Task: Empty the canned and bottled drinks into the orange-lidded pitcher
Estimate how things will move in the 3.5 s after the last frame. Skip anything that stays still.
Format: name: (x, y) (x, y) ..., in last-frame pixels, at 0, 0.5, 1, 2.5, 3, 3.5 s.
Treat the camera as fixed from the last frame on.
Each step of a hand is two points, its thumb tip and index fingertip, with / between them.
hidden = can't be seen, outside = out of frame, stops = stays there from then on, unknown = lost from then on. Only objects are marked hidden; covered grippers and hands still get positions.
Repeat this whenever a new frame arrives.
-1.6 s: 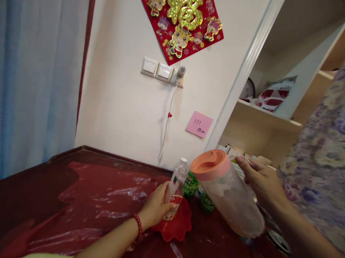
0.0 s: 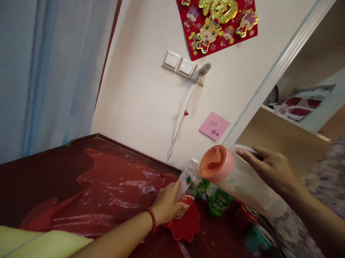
right hand: (239, 151)/(251, 164) (239, 150)/(252, 162) (241, 150)/(259, 163) unknown

